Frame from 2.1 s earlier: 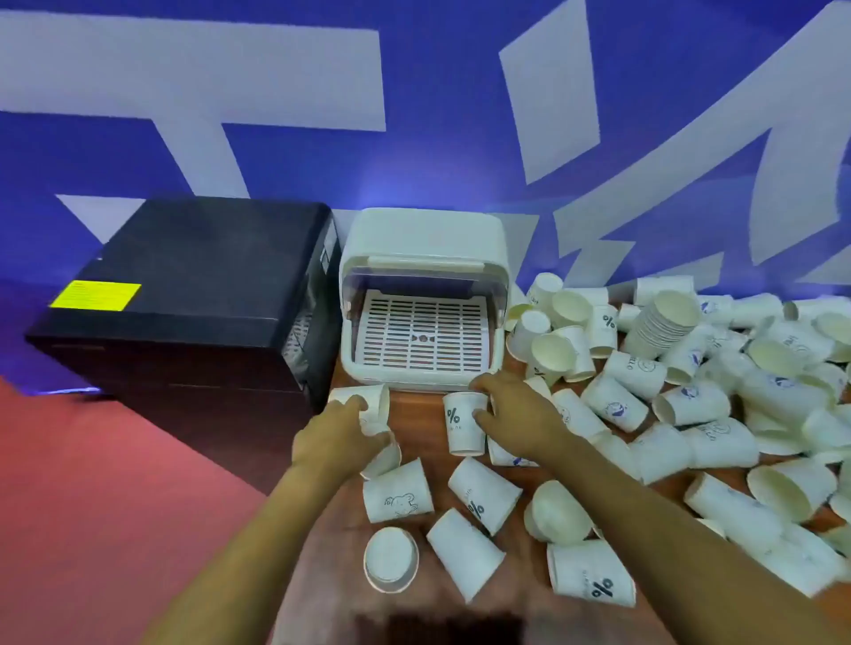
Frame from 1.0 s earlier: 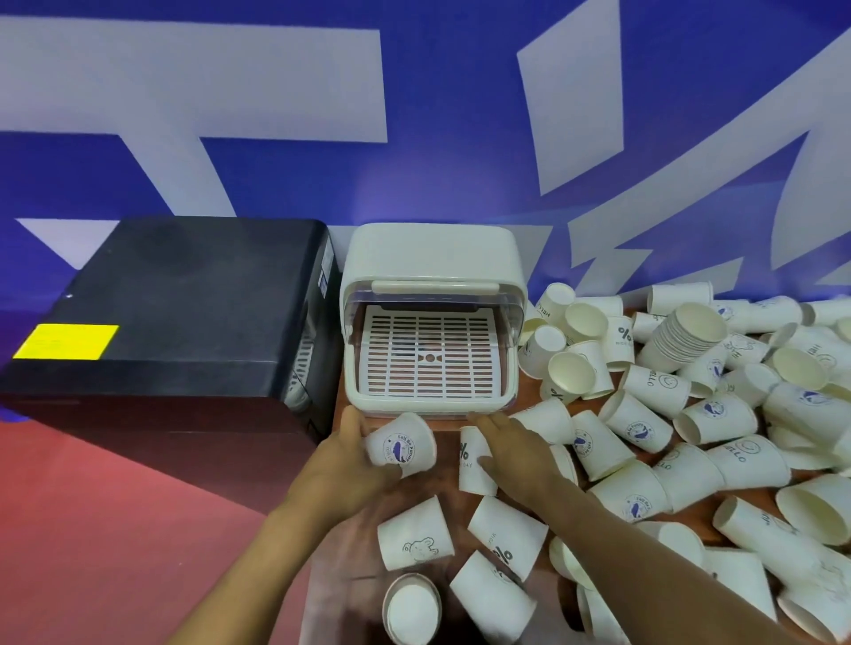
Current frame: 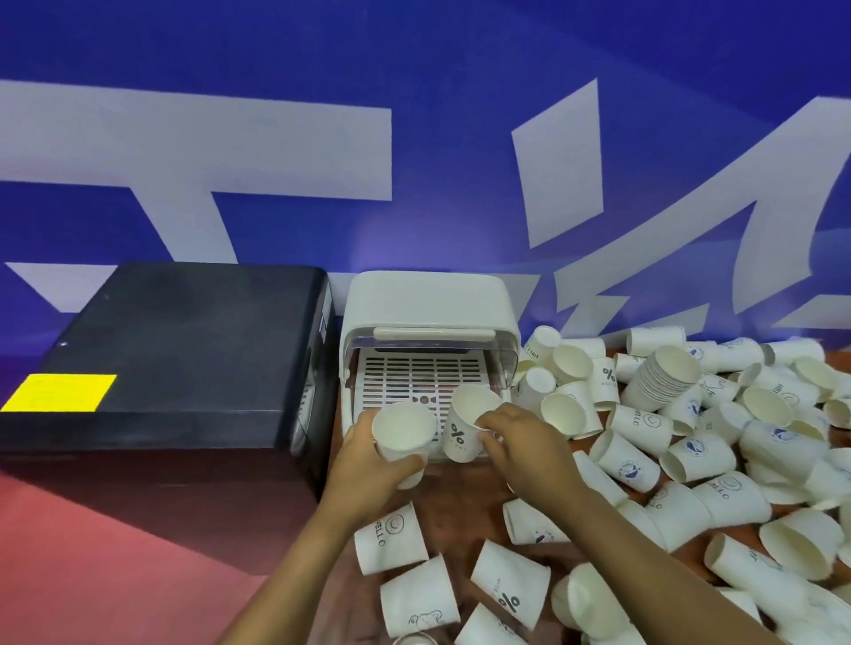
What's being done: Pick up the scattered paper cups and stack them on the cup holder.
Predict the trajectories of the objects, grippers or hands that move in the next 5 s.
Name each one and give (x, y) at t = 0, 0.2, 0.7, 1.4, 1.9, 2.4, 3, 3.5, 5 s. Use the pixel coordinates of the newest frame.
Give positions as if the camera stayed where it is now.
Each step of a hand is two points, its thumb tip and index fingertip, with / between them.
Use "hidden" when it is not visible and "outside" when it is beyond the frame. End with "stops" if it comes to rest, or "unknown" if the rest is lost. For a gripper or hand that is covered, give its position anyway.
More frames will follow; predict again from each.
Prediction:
paper cup with blue logo: (404, 440) (394, 410) (393, 404) (380, 413) (371, 417) (371, 417) (371, 417) hidden hidden
paper cup with percent sign: (469, 422) (454, 407) (432, 398) (425, 418) (425, 418) (425, 418) (425, 418) (425, 418) hidden
paper cup with HELLO smiley: (391, 539) (391, 539) (391, 539) (391, 539) (391, 539) (405, 543) (393, 451) (365, 402) (372, 415)
paper cup with percent sign: (511, 582) (511, 582) (511, 582) (511, 582) (511, 582) (500, 577) (462, 467) (436, 409) (426, 414)
left hand: (427, 463)/(401, 413) (408, 433)/(387, 385) (400, 430)/(378, 387) (389, 437)/(375, 389) (409, 543)/(405, 496) (403, 558)/(403, 492) (407, 475)/(381, 404) (394, 418)/(354, 368) (423, 509)/(419, 464)
right hand: (481, 424)/(475, 416) (466, 410)/(458, 406) (439, 414)/(433, 411) (453, 437)/(443, 420) (498, 574)/(497, 526) (513, 600)/(504, 536) (461, 487)/(470, 429) (427, 427)/(445, 374) (486, 490)/(486, 460)

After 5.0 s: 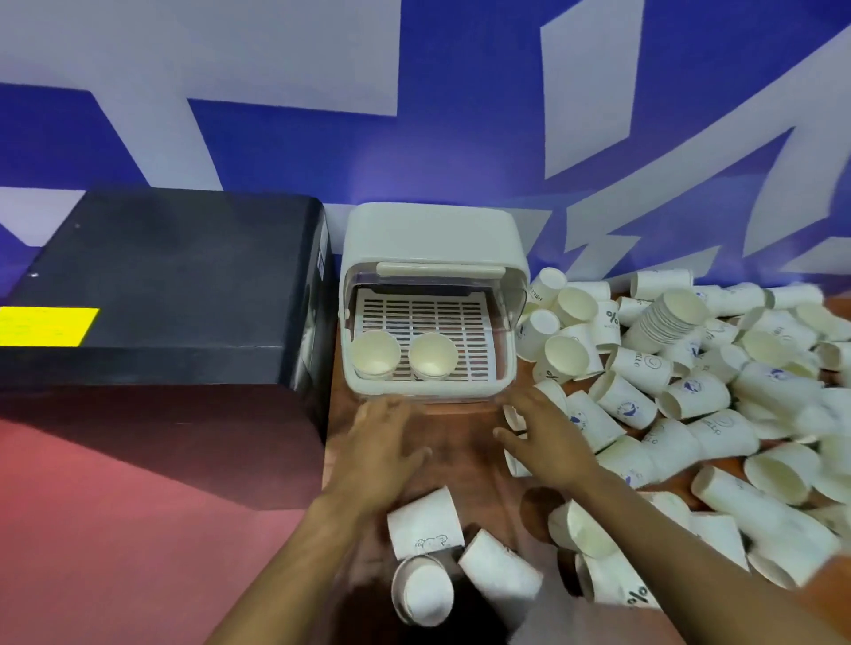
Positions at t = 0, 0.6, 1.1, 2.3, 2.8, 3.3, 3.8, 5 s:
paper cup with animal drawing: (425, 524) (445, 516) (449, 489) (376, 350) (377, 341) (381, 352) stops
white paper cup: (578, 528) (582, 531) (591, 526) (462, 359) (433, 343) (428, 354) stops
paper cup with percent sign: (423, 590) (423, 590) (423, 590) (423, 590) (423, 590) (423, 590) (423, 590) (431, 574)
left hand: (432, 445)/(426, 402) (458, 537)/(449, 467) (462, 512)/(442, 448) (404, 374)/(359, 314) (393, 360)/(359, 310) (394, 369)/(361, 328) (421, 408)/(409, 356) (458, 571)/(416, 560)
right hand: (493, 428)/(493, 399) (560, 539)/(566, 476) (578, 546)/(578, 470) (447, 379)/(472, 317) (422, 357)/(435, 308) (424, 361)/(440, 319) (486, 398)/(488, 369) (648, 611)/(615, 539)

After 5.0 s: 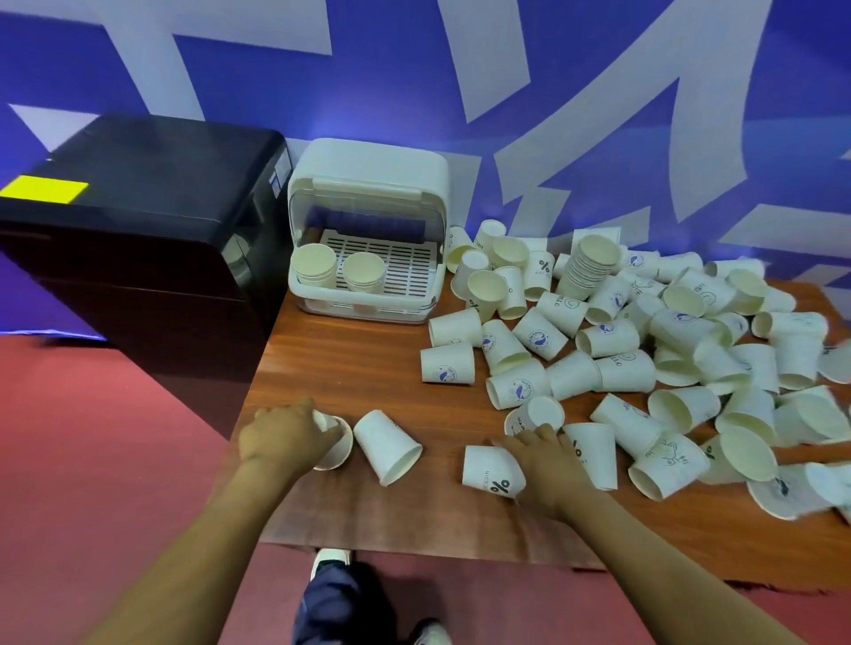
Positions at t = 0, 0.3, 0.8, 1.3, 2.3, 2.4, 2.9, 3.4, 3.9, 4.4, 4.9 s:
paper cup with percent sign: (328, 439) (334, 387) (313, 310) (302, 261) (319, 245) (318, 248) (319, 261) stops
paper cup with percent sign: (495, 471) (477, 420) (423, 319) (380, 279) (365, 257) (362, 257) (363, 270) stops
white paper cup: (387, 446) (387, 446) (387, 446) (387, 446) (387, 446) (387, 446) (387, 446) (387, 446) (387, 446) (404, 451) (370, 370)
left hand: (338, 419)/(310, 413) (330, 378)/(310, 378) (313, 309)/(294, 268) (311, 275)/(290, 224) (328, 255)/(313, 223) (329, 256)/(310, 226) (325, 273)/(298, 232) (329, 274)/(326, 243) (368, 395)/(386, 359) (386, 460)/(420, 415) (377, 388)/(365, 345)
right hand: (506, 484)/(492, 428) (480, 443)/(485, 389) (411, 329)/(425, 275) (354, 278)/(383, 237) (345, 256)/(365, 223) (342, 255)/(363, 223) (344, 277)/(361, 236) (419, 312)/(422, 288) (458, 366)/(455, 331) (463, 384)/(464, 346) (454, 353)/(461, 316)

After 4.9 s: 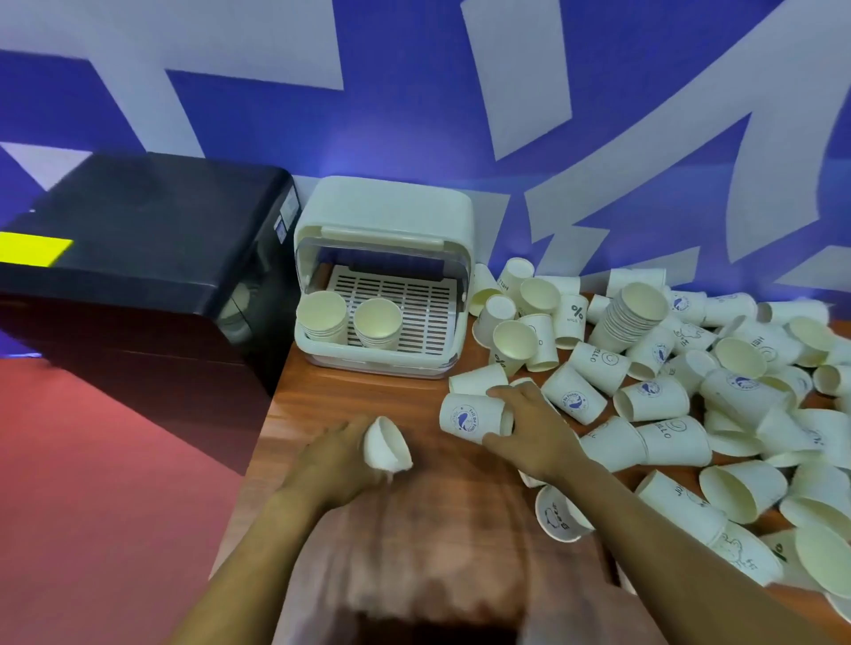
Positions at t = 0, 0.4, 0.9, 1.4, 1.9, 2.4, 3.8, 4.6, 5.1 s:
white paper cup: (384, 447) (324, 350) (288, 292) (303, 276) (314, 288) (328, 310) stops
paper cup with blue logo: (475, 416) (433, 382) (395, 332) (382, 304) (381, 308) (376, 324) stops
white paper cup: (477, 382) (477, 382) (477, 382) (477, 382) (477, 382) (477, 382) (496, 386) (500, 374) (424, 347)
paper cup with blue logo: (531, 395) (531, 395) (531, 395) (531, 395) (531, 395) (531, 395) (532, 404) (554, 373) (491, 343)
left hand: (393, 476)/(380, 419) (339, 376)/(322, 323) (298, 316)/(287, 259) (319, 294)/(296, 248) (327, 307)/(313, 264) (332, 335)/(313, 284) (502, 400)/(503, 360) (511, 393)/(492, 354) (435, 370)/(409, 317)
right hand: (481, 434)/(489, 386) (432, 392)/(442, 339) (384, 343)/(410, 297) (371, 311)/(384, 266) (362, 310)/(374, 271) (350, 332)/(371, 286) (521, 411)/(546, 391) (555, 372)/(564, 354) (485, 348)/(515, 303)

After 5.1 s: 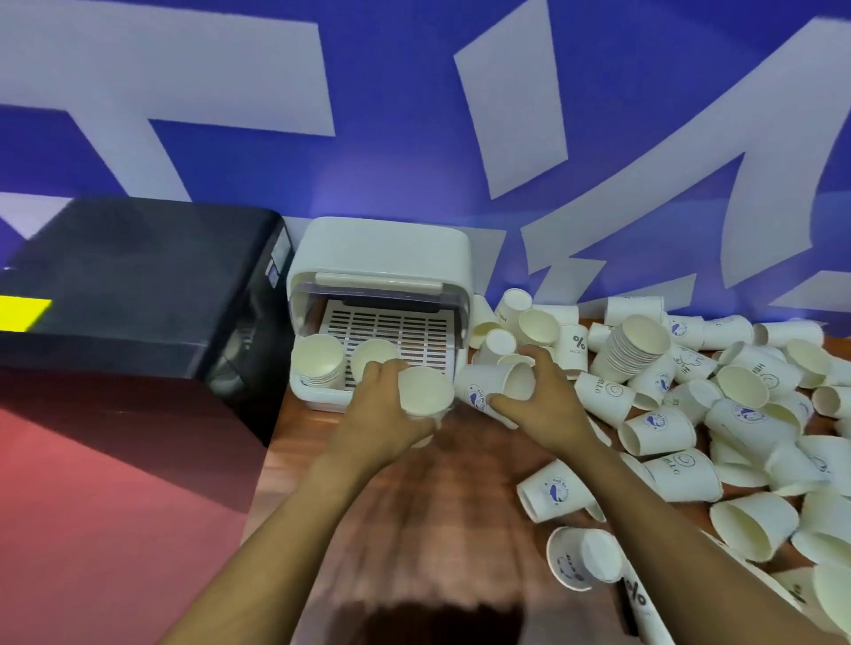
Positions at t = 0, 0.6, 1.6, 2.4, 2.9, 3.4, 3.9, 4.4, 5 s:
white paper cup: (424, 396) (307, 336) (324, 355) (317, 357) stops
paper cup with blue logo: (493, 388) (376, 345) (373, 362) stops
paper cup with blue logo: (553, 491) (553, 491) (553, 491) (553, 491) (553, 491) (557, 486) (549, 479) (516, 414) (382, 406)
paper cup with blue logo: (575, 429) (575, 429) (575, 429) (575, 429) (567, 428) (557, 425) (556, 422) (563, 398) (465, 394)
left hand: (437, 423)/(408, 365) (326, 355)/(297, 301) (326, 379)/(307, 324) (432, 435)/(435, 387) (546, 477)/(538, 442) (572, 492)/(555, 441) (565, 484)/(546, 431) (528, 431)/(509, 381) (383, 435)/(368, 370)
right hand: (487, 397)/(515, 346) (363, 362)/(392, 315) (353, 382)/(380, 331) (477, 429)/(487, 391) (579, 437)/(578, 400) (569, 432)/(566, 393) (562, 432)/(567, 390) (562, 412)/(572, 361) (453, 417)/(465, 359)

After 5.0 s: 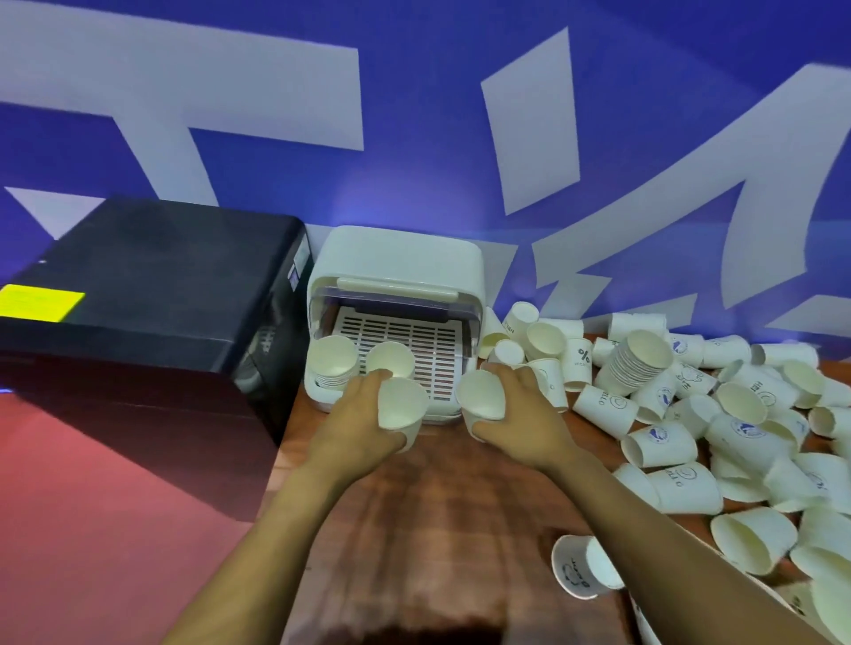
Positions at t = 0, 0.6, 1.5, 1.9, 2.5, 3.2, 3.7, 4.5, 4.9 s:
paper cup with blue logo: (402, 408) (321, 327) (345, 358) (331, 355) stops
paper cup with blue logo: (480, 400) (407, 345) (391, 364) (391, 363) (391, 363) (391, 363) (391, 363) (391, 363) hidden
white paper cup: (523, 388) (523, 388) (523, 388) (523, 388) (523, 388) (533, 387) (539, 389) (492, 396) (405, 354)
paper cup with HELLO smiley: (605, 411) (605, 411) (605, 411) (605, 411) (605, 411) (604, 408) (603, 411) (552, 395) (479, 371)
left hand: (403, 435)/(390, 373) (331, 345)/(306, 293) (346, 382)/(326, 329) (372, 389)/(368, 340) (514, 426)/(509, 375) (547, 398)/(530, 357) (548, 401)/(539, 356) (503, 414)/(490, 350) (415, 372)/(406, 309)
right hand: (471, 421)/(483, 366) (390, 367)/(419, 311) (376, 390)/(409, 339) (411, 395)/(430, 364) (574, 421)/(577, 396) (616, 424)/(625, 388) (626, 433)/(621, 390) (555, 414)/(566, 356) (473, 386)/(481, 336)

